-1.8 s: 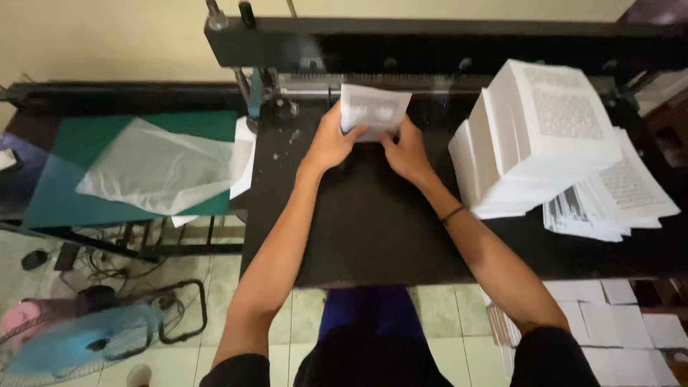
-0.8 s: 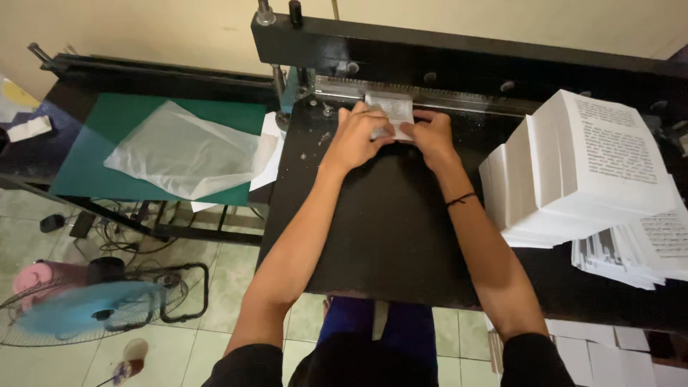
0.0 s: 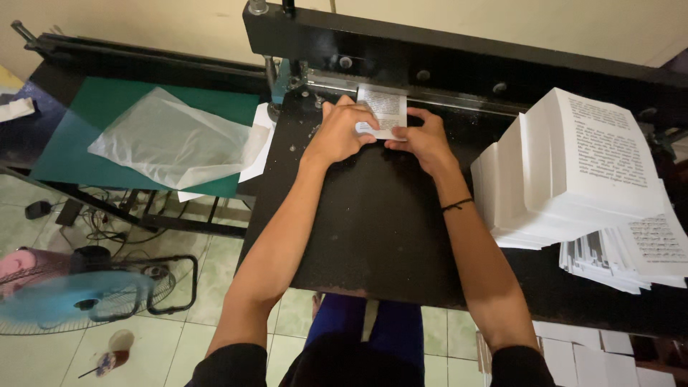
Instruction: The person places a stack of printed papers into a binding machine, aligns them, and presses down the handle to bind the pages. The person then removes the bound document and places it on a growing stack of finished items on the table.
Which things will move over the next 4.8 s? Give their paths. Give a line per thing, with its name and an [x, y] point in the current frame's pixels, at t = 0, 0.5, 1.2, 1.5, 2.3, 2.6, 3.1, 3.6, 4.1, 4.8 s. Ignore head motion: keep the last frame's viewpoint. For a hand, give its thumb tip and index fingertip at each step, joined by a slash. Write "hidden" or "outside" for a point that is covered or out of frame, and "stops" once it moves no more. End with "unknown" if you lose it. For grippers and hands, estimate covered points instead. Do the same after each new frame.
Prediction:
bundle of printed pages: [383, 112] [383, 114] [377, 113] [490, 180] hidden hidden hidden hidden hidden hidden
bundle of printed pages: [604, 145] [604, 145] [604, 145] [604, 145] [604, 145] [604, 145] [610, 138] [538, 125] [405, 116] [403, 114]
left hand: [374, 144]/[376, 134] [379, 139]/[378, 122] [371, 103]/[379, 102] [410, 129]/[422, 135] [448, 174]/[443, 179] [443, 168]/[437, 174] [443, 170]/[438, 175] [433, 137]/[453, 140] [406, 123]/[399, 98] [396, 132]/[391, 95]
right hand: [393, 130]/[408, 110] [391, 132]/[404, 117] [390, 139]/[396, 104] [511, 205]/[535, 173] [679, 198]/[666, 186] [580, 184]/[582, 168] [599, 177]/[592, 158] [541, 189]/[541, 154] [410, 132]/[432, 106] [400, 135]/[408, 115]

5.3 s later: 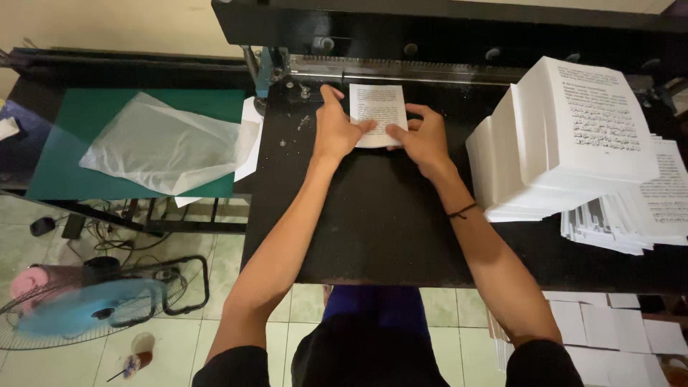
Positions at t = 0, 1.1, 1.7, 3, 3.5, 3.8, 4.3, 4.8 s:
bundle of printed pages: [377, 114] [372, 94] [371, 95] [371, 97] [372, 97] [365, 98] [368, 85] [365, 98]
left hand: [374, 125]/[343, 99] [364, 125]/[365, 123] [359, 125]/[361, 122] [358, 126]/[361, 123] [366, 120]/[360, 108] [362, 89]/[327, 64] [356, 80]/[355, 62] [371, 99]/[373, 62]
right hand: [387, 127]/[406, 107] [382, 116]/[395, 92] [383, 116]/[397, 91] [381, 117]/[395, 88] [385, 115]/[400, 97] [383, 127]/[385, 102] [375, 91]/[384, 67] [377, 129]/[372, 95]

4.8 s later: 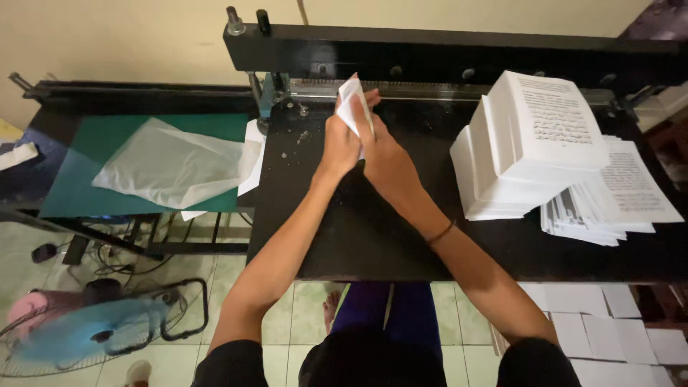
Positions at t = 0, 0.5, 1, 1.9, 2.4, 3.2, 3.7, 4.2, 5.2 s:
bundle of printed pages: [354, 110] [427, 169] outside hidden hidden hidden hidden hidden hidden
bundle of printed pages: [554, 115] [554, 115] [554, 115] [554, 115] [554, 115] [557, 115] [573, 102] [450, 107] [383, 120]
left hand: [359, 110]/[359, 79] [401, 158]/[417, 136] [424, 153]/[429, 132] [423, 152]/[425, 132] [420, 153]/[423, 132] [420, 153]/[423, 132] [422, 159]/[426, 136] [401, 117]/[403, 86] [380, 130]/[371, 105]
right hand: [365, 134]/[359, 104] [432, 204]/[424, 191] outside [621, 138]/[643, 114] [547, 144]/[523, 141] [574, 121]/[593, 130] [565, 113]/[620, 106] [462, 124]/[479, 96] [382, 134]/[389, 116]

